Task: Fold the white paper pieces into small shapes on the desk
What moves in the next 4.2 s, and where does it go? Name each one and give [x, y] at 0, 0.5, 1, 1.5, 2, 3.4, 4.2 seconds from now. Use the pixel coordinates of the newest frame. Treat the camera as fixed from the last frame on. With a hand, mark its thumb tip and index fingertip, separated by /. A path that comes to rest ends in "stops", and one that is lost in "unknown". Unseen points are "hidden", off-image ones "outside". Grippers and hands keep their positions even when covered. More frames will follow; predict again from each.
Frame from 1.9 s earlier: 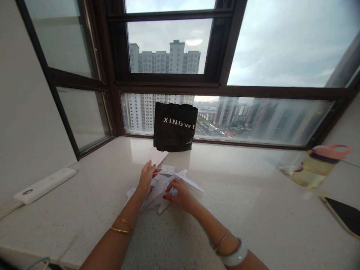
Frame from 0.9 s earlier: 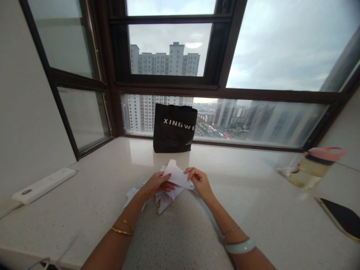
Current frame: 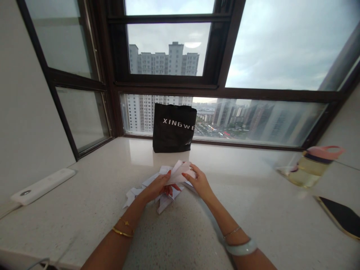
white folded paper boat: [180, 173] [183, 173] [184, 177] [204, 166] [212, 168] stops
long white folded paper: [186, 180] [186, 180] [186, 180] [186, 180] [185, 178] [172, 174] [188, 165]
left hand: [172, 172]/[180, 183] [178, 179]/[180, 187] [181, 184]/[181, 193] [177, 179]/[177, 189] [161, 167]/[165, 177] [172, 175]/[166, 170] [156, 178]/[154, 170]
right hand: [184, 174]/[184, 165] [182, 177]/[187, 160] [184, 179]/[184, 178] [208, 166]/[212, 172] [191, 175]/[194, 175] [185, 175]/[180, 174] [196, 171]/[196, 172]

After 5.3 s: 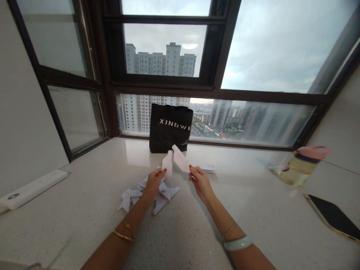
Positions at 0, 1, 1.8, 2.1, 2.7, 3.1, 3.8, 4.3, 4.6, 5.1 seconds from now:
long white folded paper: [181, 159] [184, 161] [186, 178] [183, 189] [179, 181] [176, 180] [184, 176] [186, 168] [175, 176] [175, 174]
long white folded paper: [167, 165] [167, 170] [170, 174] [178, 183] [178, 181] [175, 179] [184, 176] [186, 168] [175, 176] [175, 174]
long white folded paper: [172, 193] [172, 193] [172, 193] [172, 193] [172, 193] [172, 193] [171, 192] [165, 171] [172, 174] [173, 173]
left hand: [166, 169]/[167, 171] [169, 178]/[166, 166] [172, 184]/[171, 171] [182, 197]/[185, 180] [180, 185]/[181, 179] [175, 174]/[175, 177] [177, 198]/[170, 191] [158, 163]/[157, 164] [163, 164]/[171, 166] [174, 174]/[174, 171]
right hand: [191, 168]/[192, 173] [191, 169]/[189, 165] [190, 170]/[202, 153] [179, 179]/[185, 158] [178, 181]/[182, 164] [179, 180]/[178, 179] [192, 180]/[191, 181] [187, 171]/[184, 172] [177, 181]/[176, 168] [178, 179]/[177, 173]

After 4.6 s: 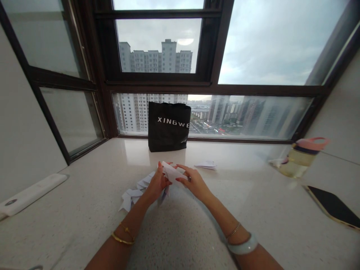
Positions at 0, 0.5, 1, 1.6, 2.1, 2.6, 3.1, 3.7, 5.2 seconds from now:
long white folded paper: [175, 174] [176, 172] [176, 181] [184, 182] [203, 172] [200, 171] [209, 172] stops
long white folded paper: [175, 174] [175, 172] [176, 181] [185, 182] [204, 172] [200, 171] hidden hidden hidden
long white folded paper: [172, 173] [173, 171] [176, 181] [185, 182] [203, 172] [200, 171] hidden hidden hidden
square white folded paper: hidden [172, 194] [172, 194] [172, 194] [172, 194] [172, 193] [174, 183] [155, 164] [170, 172]
square white folded paper: [163, 169] [163, 169] [163, 169] [163, 169] [163, 169] [163, 169] [163, 169] [163, 169] [170, 172]
left hand: [163, 163]/[171, 164] [175, 173]/[175, 169] [174, 182]/[173, 185] [175, 181]/[171, 179] [168, 176]/[165, 180] [173, 191]/[165, 186] [168, 171]/[170, 170] [153, 165]/[152, 162] [170, 175]/[171, 167]
right hand: [177, 180]/[176, 167] [178, 177]/[177, 172] [180, 183]/[177, 183] [190, 181]/[192, 181] [216, 175]/[222, 160] [207, 167]/[207, 163] [175, 179]/[179, 185] [176, 172]/[176, 171] [179, 179]/[169, 174]

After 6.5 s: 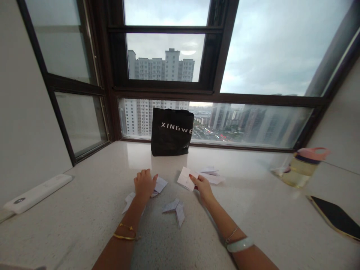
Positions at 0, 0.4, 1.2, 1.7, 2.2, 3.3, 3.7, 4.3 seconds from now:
square white folded paper: [187, 178] [186, 179] [185, 180] [184, 174] [181, 180] [186, 180] [213, 191] [215, 190]
square white folded paper: [187, 178] [185, 179] [184, 180] [182, 174] [181, 180] [186, 180] [213, 191] hidden
square white folded paper: [160, 185] [160, 180] [156, 177] [172, 176] [177, 179] [186, 180] [213, 191] hidden
triangular white folded paper: [147, 185] [147, 185] [147, 185] [147, 185] [147, 185] [147, 185] [151, 184] [160, 174]
left hand: [155, 175]/[151, 172] [156, 179]/[153, 176] [148, 173]/[148, 173] [164, 172]/[163, 167] [177, 183]/[179, 177] [169, 177]/[170, 172] [151, 172]/[150, 172] [159, 172]/[158, 171]
right hand: [191, 175]/[190, 178] [189, 176]/[187, 178] [187, 177]/[186, 180] [187, 173]/[184, 174] [183, 177]/[183, 180] [189, 179]/[195, 186] [220, 192]/[224, 195] [172, 189]/[173, 184]

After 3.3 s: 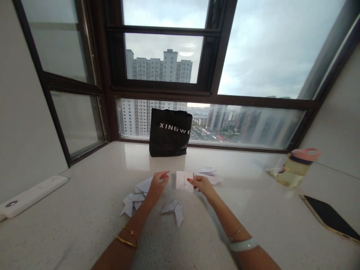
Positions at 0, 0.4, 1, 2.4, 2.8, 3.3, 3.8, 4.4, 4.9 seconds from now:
square white folded paper: [184, 181] [211, 191] stops
square white folded paper: [184, 181] [211, 191] hidden hidden hidden hidden hidden hidden hidden
square white folded paper: [184, 181] [211, 191] hidden hidden hidden hidden hidden hidden hidden
triangular white folded paper: [145, 185] [149, 185] [159, 175] [197, 162] [214, 166] [208, 164] [209, 169] [206, 169] [206, 169]
left hand: [167, 178]/[169, 173] [149, 173]/[148, 173] [157, 173]/[156, 172] [169, 177]/[170, 175] [168, 181]/[170, 177] [167, 182]/[169, 178] [167, 181]/[169, 178] [165, 181]/[167, 178] [137, 202]/[130, 198]
right hand: [188, 180]/[193, 187] [217, 192]/[222, 195] [171, 190]/[171, 185] [200, 163]/[203, 170] [217, 167]/[223, 172] [210, 163]/[216, 167] [208, 172]/[211, 170] [188, 188]/[188, 183] [173, 201]/[177, 196]

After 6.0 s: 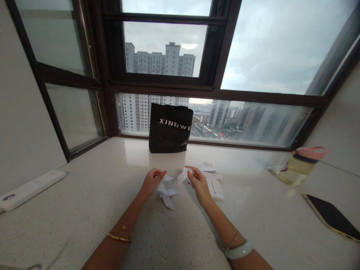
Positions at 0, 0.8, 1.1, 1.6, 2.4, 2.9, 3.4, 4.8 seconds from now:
V-shaped white folded paper: [175, 182] [175, 182] [172, 179] [173, 182] [156, 172] [171, 180] [172, 182] [169, 185]
V-shaped white folded paper: [165, 179] [169, 181] [170, 179] [172, 182] [156, 172] [171, 180] [172, 182] [169, 185]
V-shaped white folded paper: [167, 197] [167, 197] [167, 197] [167, 197] [165, 202] [173, 182] [172, 183] [169, 185]
left hand: [166, 173]/[164, 177] [171, 175]/[175, 174] [168, 174]/[172, 173] [175, 178]/[179, 178] [154, 168]/[157, 166] [170, 173]/[176, 171] [170, 173]/[180, 176] [168, 174]/[179, 176]

